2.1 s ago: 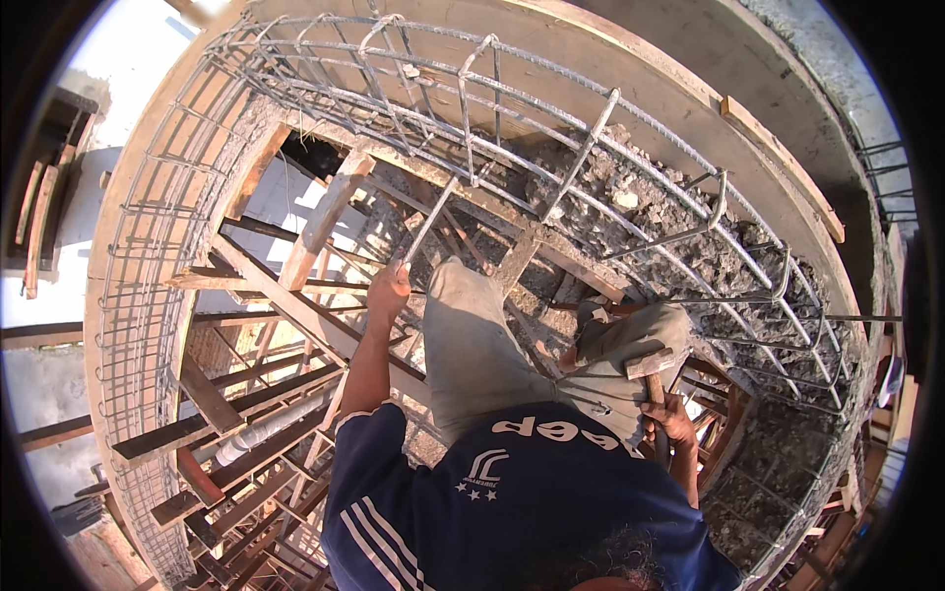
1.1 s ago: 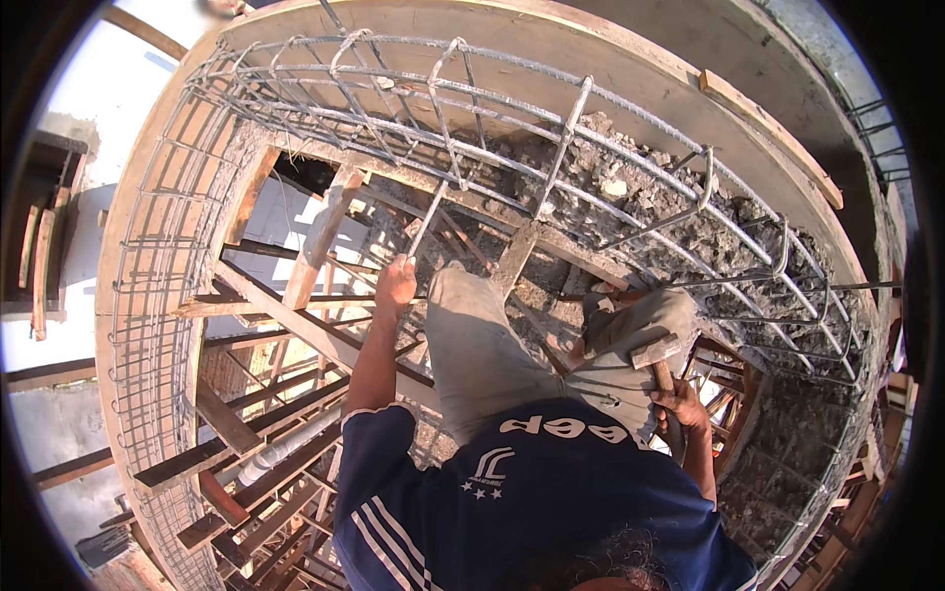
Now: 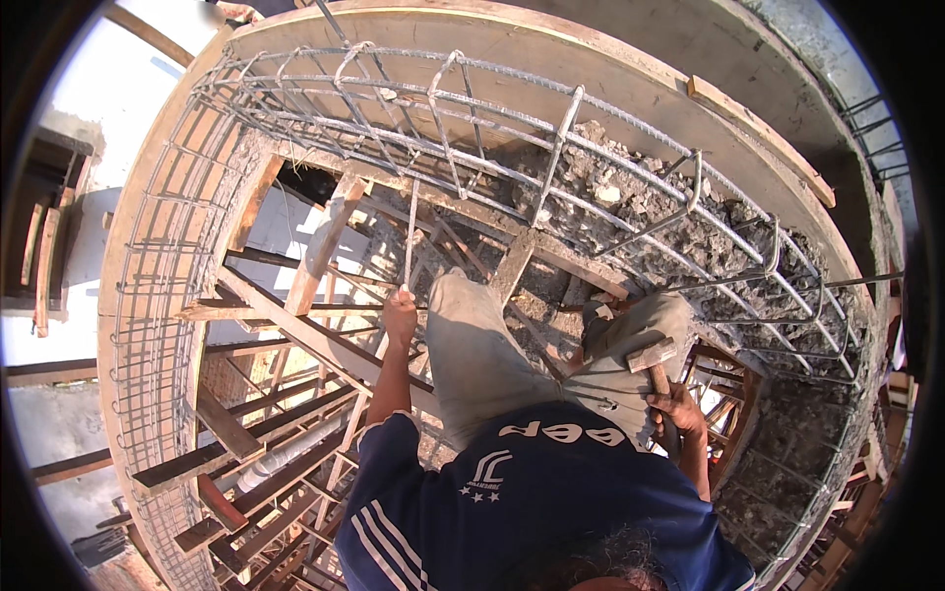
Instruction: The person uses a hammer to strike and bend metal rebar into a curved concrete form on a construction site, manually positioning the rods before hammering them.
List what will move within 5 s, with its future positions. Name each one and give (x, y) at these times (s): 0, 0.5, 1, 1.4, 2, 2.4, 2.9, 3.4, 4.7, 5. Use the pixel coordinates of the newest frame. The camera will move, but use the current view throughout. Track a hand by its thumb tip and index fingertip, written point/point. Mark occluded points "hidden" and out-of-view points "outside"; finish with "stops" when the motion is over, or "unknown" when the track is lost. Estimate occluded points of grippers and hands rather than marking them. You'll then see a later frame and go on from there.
steel rebar chisel rod: (406, 287) (409, 267) (399, 262) (397, 246) (403, 256) (422, 258) (408, 265) (426, 251) (411, 290) (407, 336)
left hand: (404, 287)/(412, 297) (411, 263)/(407, 272) (398, 257)/(395, 273) (395, 244)/(395, 258) (400, 254)/(398, 263) (422, 253)/(420, 264) (405, 265)/(404, 275) (425, 247)/(427, 261) (412, 289)/(410, 300) (409, 335)/(414, 349)

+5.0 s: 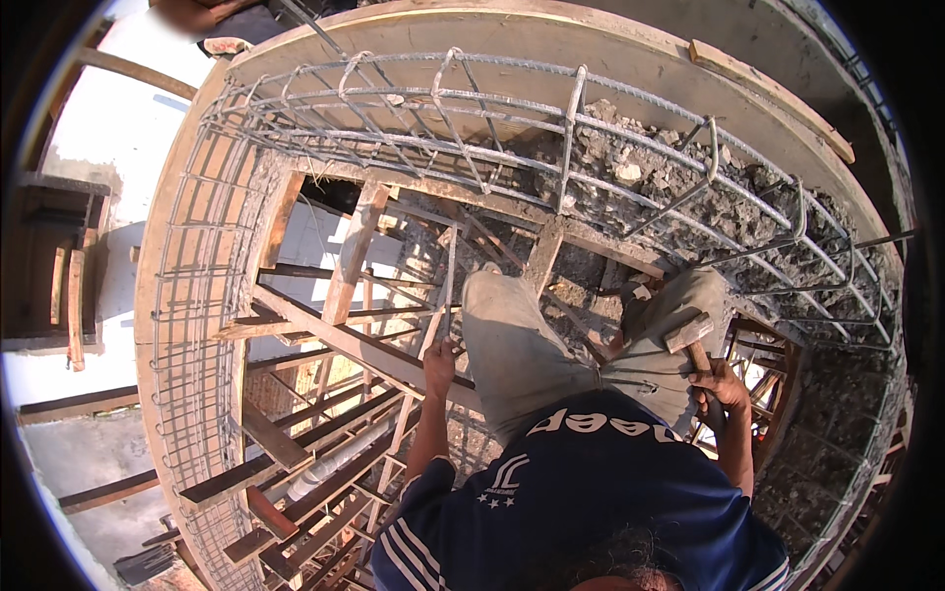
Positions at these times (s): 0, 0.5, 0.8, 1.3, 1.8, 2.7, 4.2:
wooden-handled sledge hammer: (701, 363) (676, 356) (676, 370) (717, 415) (788, 456) hidden hidden
steel rebar chisel rod: (444, 337) (488, 364) (544, 391) (626, 345) (742, 319) (691, 219) (686, 236)
left hand: (447, 336)/(452, 349) (491, 376)/(499, 357) (555, 394)/(572, 381) (646, 365)/(632, 342) (772, 350)/(758, 316) (728, 220)/(701, 224) (721, 233)/(694, 242)
right hand: (693, 377)/(695, 380) (669, 376)/(666, 371) (664, 388)/(663, 382) (697, 450)/(699, 430) (759, 467)/(777, 437) unknown

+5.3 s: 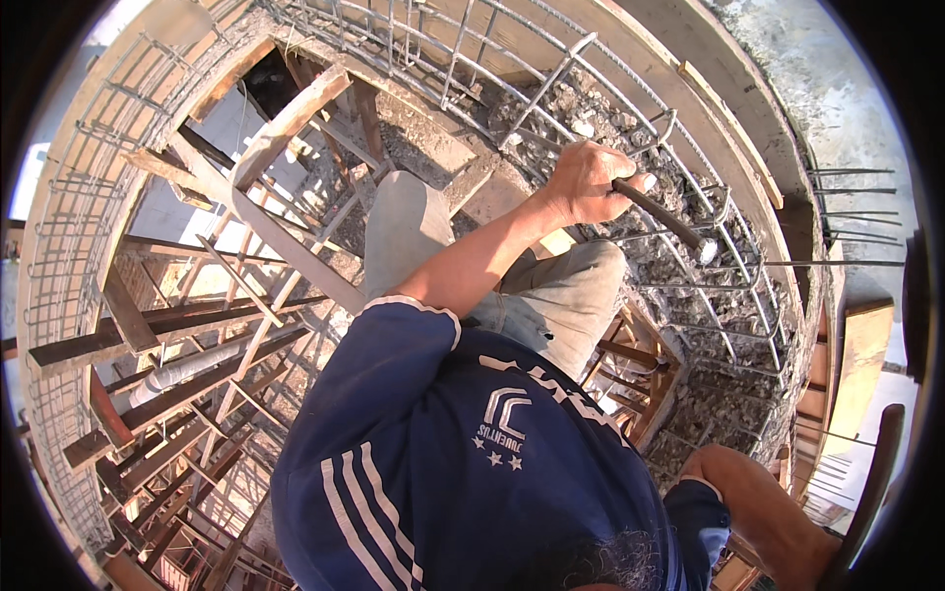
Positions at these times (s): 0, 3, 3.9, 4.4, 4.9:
wooden-handled sledge hammer: hidden (892, 349) (638, 332) (665, 337) (780, 451)
steel rebar chisel rod: (614, 183) (654, 111) (513, 248) (624, 135) (622, 270)
left hand: (646, 183)/(616, 187) (700, 110)/(666, 122) (549, 266)/(516, 261) (659, 155)/(623, 154) (655, 292)/(629, 280)

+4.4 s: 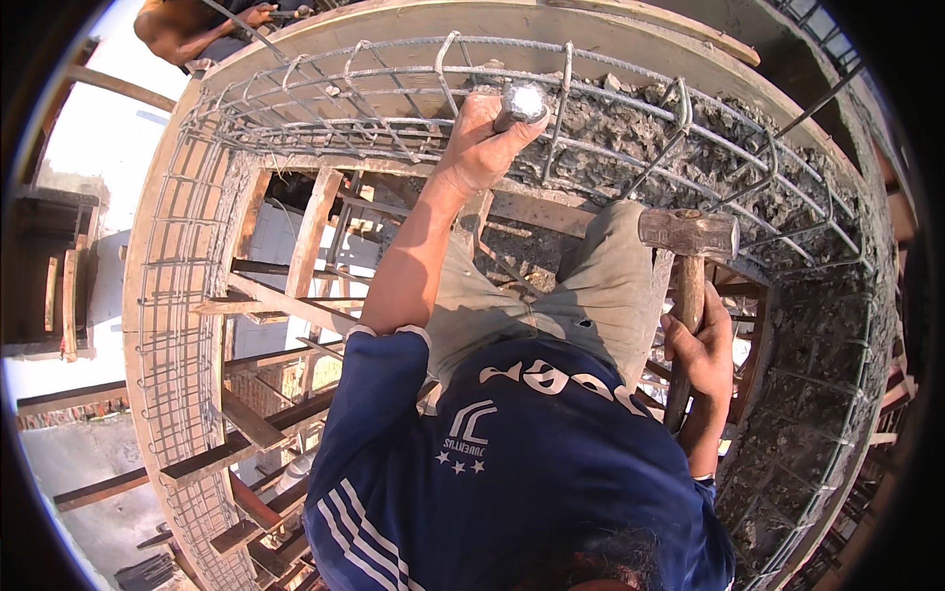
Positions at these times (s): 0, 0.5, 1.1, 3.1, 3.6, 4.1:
wooden-handled sledge hammer: (688, 288) (854, 397) (806, 457) hidden (856, 323) (698, 256)
steel rebar chisel rod: (505, 118) (604, 240) (613, 240) (541, 145) (560, 152) (558, 167)
left hand: (546, 113)/(525, 133) (647, 246)/(618, 246) (652, 248)/(618, 243) (584, 113)/(556, 137) (582, 116)/(568, 146) (580, 130)/(563, 157)
right hand: (666, 318)/(677, 303) (840, 381)/(862, 357) (824, 545)/(830, 536) unknown

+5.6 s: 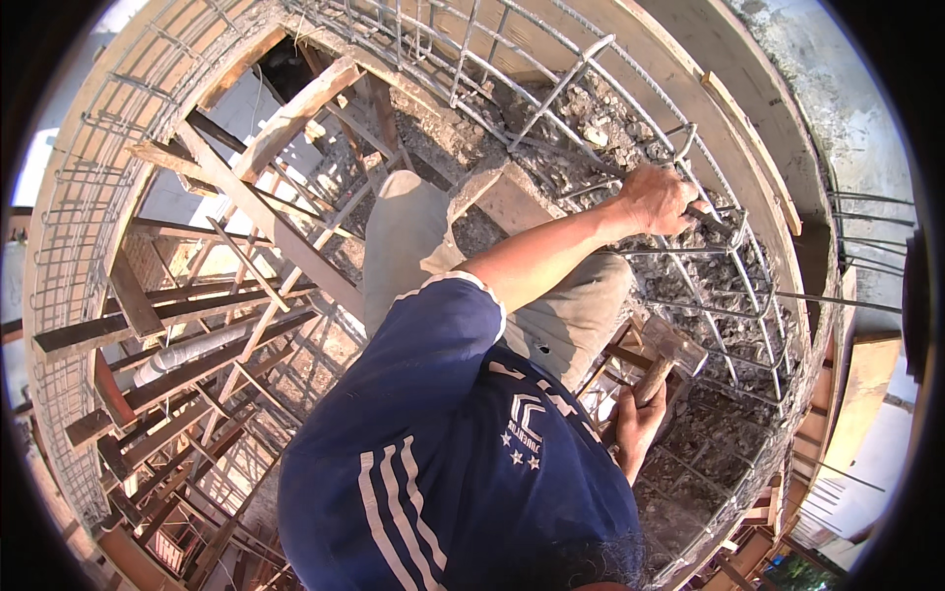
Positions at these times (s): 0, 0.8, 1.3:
wooden-handled sledge hammer: (656, 377) (586, 367) (577, 366)
steel rebar chisel rod: (661, 189) (572, 242) (627, 275)
left hand: (695, 221)/(681, 205) (604, 300)/(565, 250) (627, 262)/(628, 272)
right hand: (626, 386)/(636, 381) (564, 383)/(567, 376) (560, 380)/(562, 376)

